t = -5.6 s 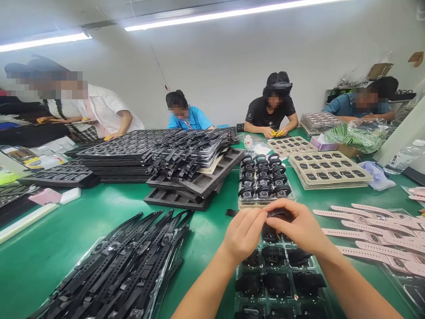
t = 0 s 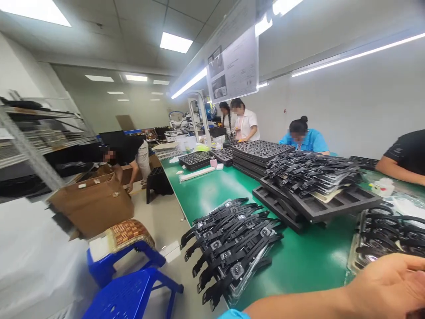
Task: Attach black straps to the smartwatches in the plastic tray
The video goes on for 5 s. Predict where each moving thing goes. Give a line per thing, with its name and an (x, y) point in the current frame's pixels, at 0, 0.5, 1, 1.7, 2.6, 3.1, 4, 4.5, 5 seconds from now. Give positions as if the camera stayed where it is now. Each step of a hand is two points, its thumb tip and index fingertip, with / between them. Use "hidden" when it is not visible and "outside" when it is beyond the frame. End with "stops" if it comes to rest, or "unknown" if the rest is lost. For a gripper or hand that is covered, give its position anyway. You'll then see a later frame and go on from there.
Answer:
black smartwatch with strap: hidden (416, 297) outside outside outside outside outside outside outside

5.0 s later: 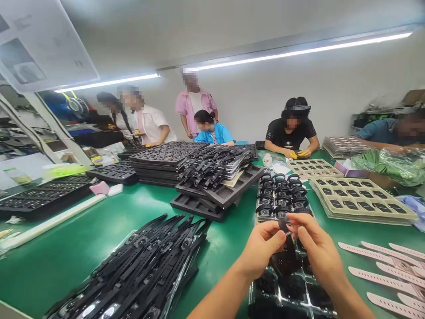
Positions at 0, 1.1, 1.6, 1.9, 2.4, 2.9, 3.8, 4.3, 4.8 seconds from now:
black smartwatch with strap: (287, 243) (287, 223) (292, 217) (279, 227) (287, 228) (287, 223) (287, 227) (285, 229) (286, 231)
left hand: (288, 234)/(294, 234) (285, 232)/(289, 221) (281, 234)/(293, 226) (276, 222)/(277, 218) (286, 236)/(284, 217) (284, 231)/(284, 217) (284, 233)/(282, 222) (281, 232)/(281, 221) (284, 234)/(285, 225)
right hand: (293, 228)/(284, 224) (287, 224)/(285, 225) (291, 221)/(288, 228) (281, 232)/(276, 215) (288, 229)/(287, 226) (290, 223)/(290, 223) (297, 221)/(289, 225) (289, 229)/(285, 228) (288, 230)/(284, 230)

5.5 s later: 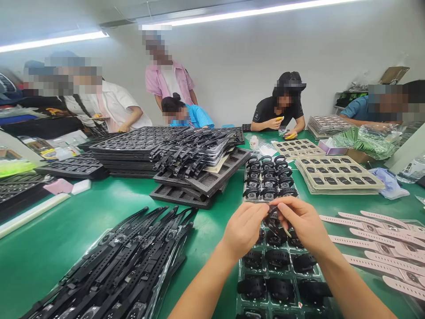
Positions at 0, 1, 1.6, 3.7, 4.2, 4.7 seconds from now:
black smartwatch with strap: (273, 216) (280, 218) (284, 218) (253, 227) stops
clear tray of buckled black watches: (279, 269) (279, 269) (279, 269) (283, 291) (284, 294) (300, 266)
left hand: (263, 216)/(274, 211) (270, 223)/(275, 226) (268, 225)/(273, 228) (228, 307)/(230, 287) (233, 303)/(242, 288) (240, 274)/(247, 257)
right hand: (277, 204)/(271, 206) (272, 219)/(277, 208) (277, 216)/(280, 207) unknown

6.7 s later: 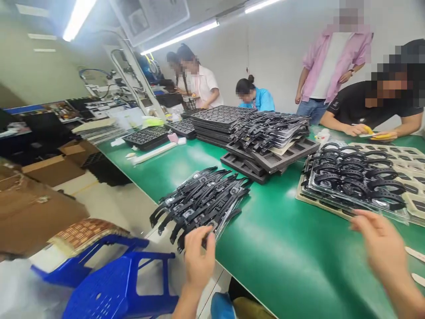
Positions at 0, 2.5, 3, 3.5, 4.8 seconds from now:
clear tray of unbuckled black watches: (203, 202) (331, 275) (330, 257) stops
left hand: (209, 234)/(212, 229) (341, 230)/(318, 226) (328, 284)/(337, 266) (334, 219)/(344, 212) (317, 187)/(318, 173)

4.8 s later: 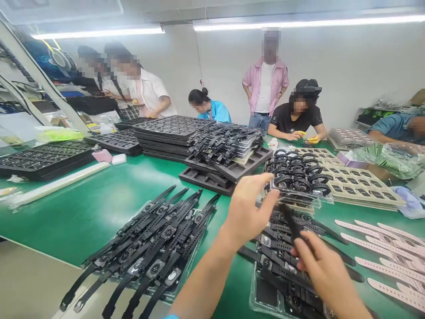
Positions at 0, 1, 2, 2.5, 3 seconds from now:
black smartwatch with strap: (296, 237) (302, 204) (307, 207) (308, 203) (305, 204)
left hand: (280, 195)/(279, 181) (288, 182)/(289, 187) (308, 213)/(309, 204) (304, 195)/(306, 194) (305, 199)/(302, 193)
right hand: (295, 242)/(291, 241) (333, 195)/(322, 199) (315, 196)/(312, 197) (329, 197)/(307, 187) (314, 199)/(309, 198)

